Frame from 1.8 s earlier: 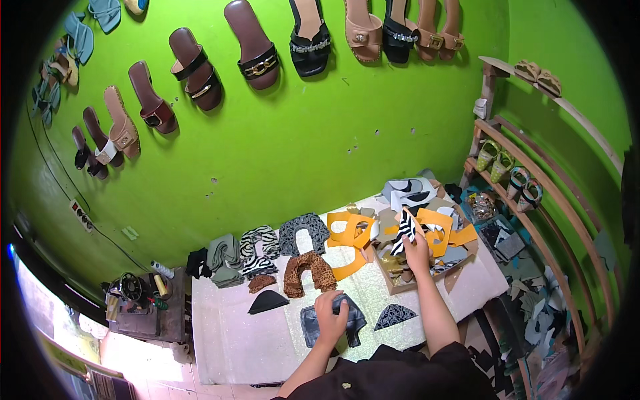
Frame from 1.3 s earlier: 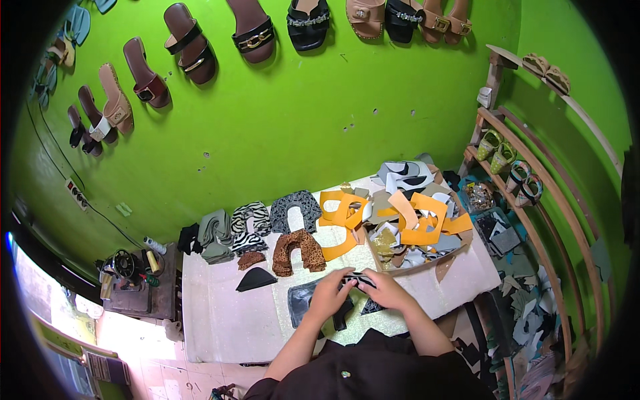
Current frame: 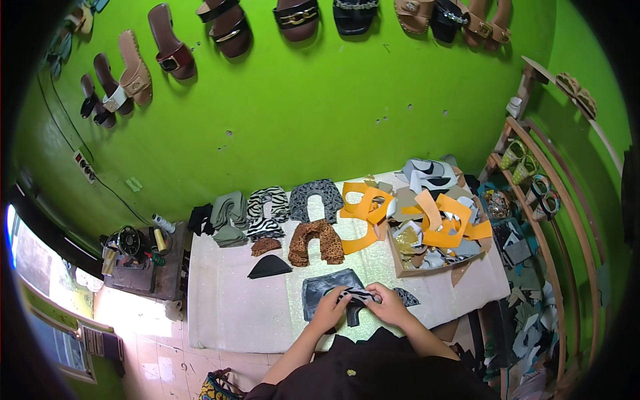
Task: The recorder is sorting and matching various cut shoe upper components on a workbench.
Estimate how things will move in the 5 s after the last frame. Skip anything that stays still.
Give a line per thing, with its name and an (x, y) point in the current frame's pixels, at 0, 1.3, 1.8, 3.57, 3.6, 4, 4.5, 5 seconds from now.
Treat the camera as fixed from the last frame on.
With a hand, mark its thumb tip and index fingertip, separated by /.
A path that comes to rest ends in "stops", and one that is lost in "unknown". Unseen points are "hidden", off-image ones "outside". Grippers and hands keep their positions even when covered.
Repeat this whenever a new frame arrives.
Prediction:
zebra-print toe piece: (359, 296) (271, 226) (271, 228) (265, 228) stops
peach curved strap piece: (428, 209) (428, 209) (428, 209) (422, 219) (420, 219) (425, 217) (431, 212) (427, 219)
left hand: (354, 299)/(350, 293) (272, 240)/(265, 215) (272, 234)/(265, 219) (394, 279)/(394, 274) (392, 278)/(392, 274) (394, 276)/(393, 274) (394, 272)/(394, 271) (406, 259)/(401, 252)
right hand: (365, 302)/(366, 290) (362, 297)/(367, 283) (366, 297)/(367, 283) (417, 255)/(413, 245) (415, 253)/(411, 241) (404, 244)/(402, 233) (432, 240)/(435, 236) (452, 234)/(453, 222)

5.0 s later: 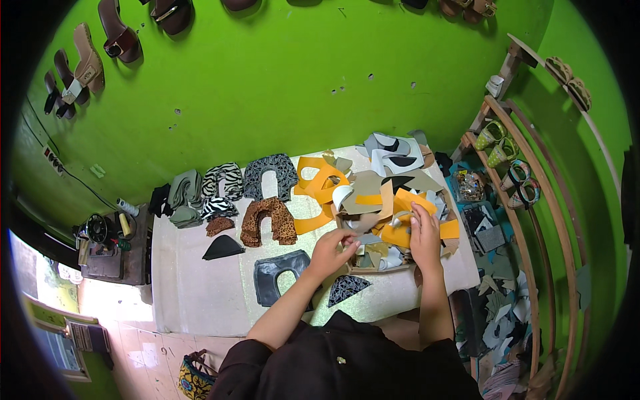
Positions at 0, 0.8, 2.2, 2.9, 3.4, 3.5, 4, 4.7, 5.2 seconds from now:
olive green toe piece: (351, 243) (328, 272) (255, 267) (256, 270) (243, 270) (241, 270) (236, 276) (225, 270) (189, 218)
olive green toe piece: hidden (368, 257) (282, 273) (265, 266) (249, 268) (247, 268) (241, 276) (226, 270) (192, 219)
left hand: (358, 244)/(353, 235) (324, 267)/(323, 262) (249, 268)/(267, 273) (243, 276)/(261, 267) (236, 270)/(246, 264) (235, 271)/(242, 257) (236, 278)/(244, 274) (229, 282)/(229, 264) (190, 224)/(185, 211)
right hand: (412, 219)/(413, 205) (374, 258)/(377, 251) (283, 277)/(278, 278) (261, 274)/(268, 272) (260, 270)/(264, 268) (258, 270)/(262, 267) (246, 279)/(253, 268) (227, 272)/(232, 258) (243, 269)/(244, 257)

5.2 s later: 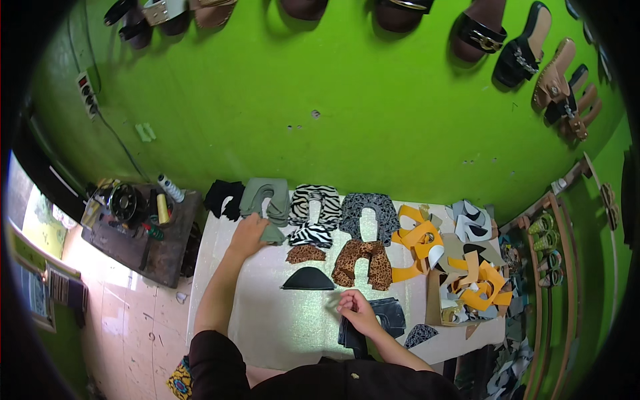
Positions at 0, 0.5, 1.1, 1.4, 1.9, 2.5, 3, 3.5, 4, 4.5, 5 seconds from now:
olive green toe piece: (435, 220) (435, 220) (435, 220) (435, 220) (432, 222) (449, 225) (349, 276) (327, 277) (322, 288) (318, 314) (312, 310)
left hand: (267, 240)/(267, 224) (275, 247)/(273, 219) (268, 232)/(267, 221) (267, 227)/(267, 214) (250, 241)/(255, 239) (292, 280)/(293, 282) (336, 282)/(343, 269) (279, 278)/(291, 278) (302, 286)/(303, 284) (307, 312)/(308, 301) (299, 307)/(303, 305)
right hand: (337, 309)/(340, 296) (349, 309)/(352, 298) (354, 318)/(355, 308) (372, 306)/(372, 297) (433, 222)/(435, 220) (447, 228)/(451, 226) (368, 281)/(359, 266) (336, 298)/(331, 273) (320, 325)/(333, 287) (318, 322)/(326, 291) (323, 307)/(323, 296)

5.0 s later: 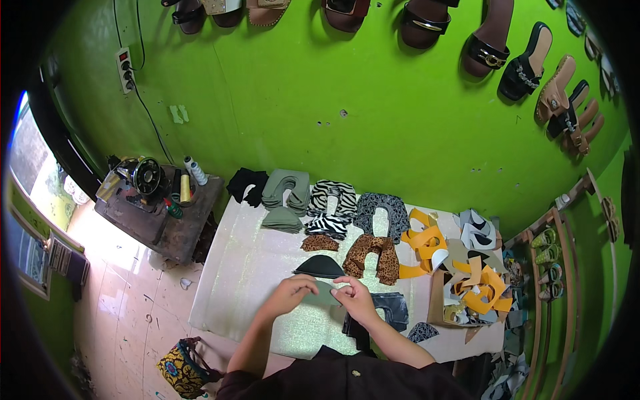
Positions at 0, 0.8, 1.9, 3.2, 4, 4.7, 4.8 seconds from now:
olive green toe piece: (322, 294) (288, 221) (288, 222) (281, 219) stops
yellow U-shaped upper: (429, 242) (429, 242) (429, 242) (428, 244) (417, 254) stops
left hand: (310, 290)/(314, 288) (278, 216)/(284, 211) (277, 218)/(284, 208) (424, 245)/(424, 225) (425, 236)/(418, 237) (426, 234)/(423, 227) (434, 229)/(433, 224)
right hand: (333, 292)/(334, 283) (354, 292)/(352, 285) (363, 304)/(359, 298) (426, 251)/(423, 239) (439, 238)/(438, 237) (439, 246)/(444, 232) (439, 253)/(443, 237)

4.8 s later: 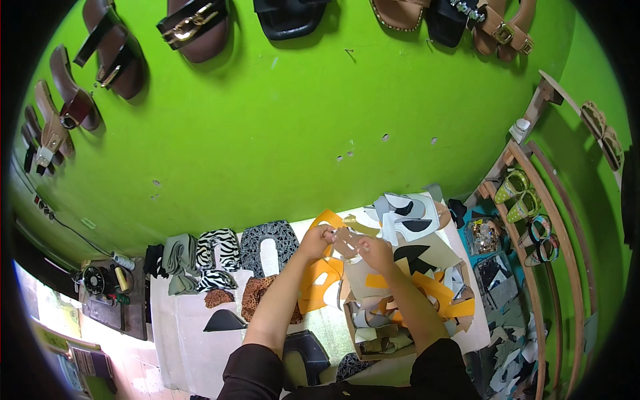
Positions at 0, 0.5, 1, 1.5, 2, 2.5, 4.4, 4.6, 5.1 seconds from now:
tan slotted cardboard template: (347, 242) (367, 233) (359, 289) (385, 252) (375, 255) stops
zebra-print toe piece: hidden hidden hidden (303, 296) (269, 333) (210, 287) (210, 279) (211, 291) (211, 291)
left hand: (337, 238)/(335, 232) (344, 232)/(347, 224) (326, 297)/(338, 293) (270, 296)/(291, 298) (260, 335)/(268, 336) (212, 336)/(209, 330) (209, 285)/(203, 263) (213, 280)/(211, 268) (350, 310)/(353, 293)
right hand: (360, 259)/(361, 237) (380, 234)/(380, 226) (372, 291)/(373, 281) (395, 261)/(398, 250) (292, 330)/(293, 328) (222, 287)/(228, 289) (228, 293)/(225, 266) (249, 306)/(246, 283) (377, 317)/(385, 300)

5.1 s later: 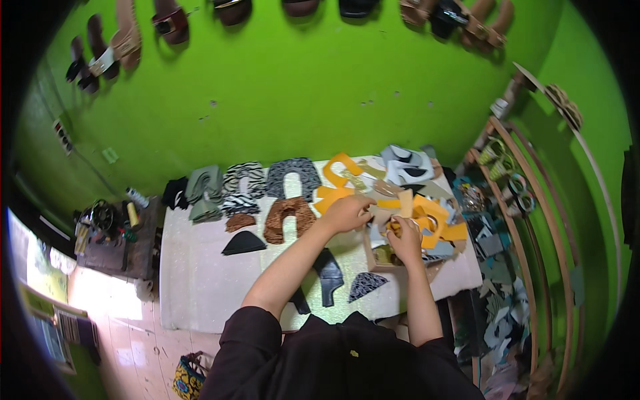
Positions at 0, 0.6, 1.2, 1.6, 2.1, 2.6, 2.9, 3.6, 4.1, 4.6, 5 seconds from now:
zebra-print toe piece: hidden hidden hidden hidden (454, 208) (391, 233) (387, 245) (244, 216) (244, 204) stops
gray and black patterned toe piece: hidden hidden hidden hidden (462, 207) (412, 230) (407, 239) (401, 242) (386, 243) (372, 284) (365, 285)
left hand: (372, 215)/(373, 203) (374, 229)/(375, 214) (366, 240)/(370, 228) (374, 257)/(375, 248) (376, 241)/(376, 229) (398, 237)/(399, 237) (389, 243)/(389, 249) (234, 219)/(238, 214) (236, 199)/(235, 190) (274, 216)/(273, 203) (361, 300)/(360, 274)
right hand: (389, 233)/(396, 219) (401, 242)/(406, 229) (389, 253)/(389, 251) (442, 223)/(445, 216) (464, 208)/(466, 203) (401, 263)/(401, 258) (404, 247)/(406, 239) (406, 244)/(409, 245) (391, 246)/(395, 249) (382, 287)/(382, 286) (365, 289)/(376, 282)

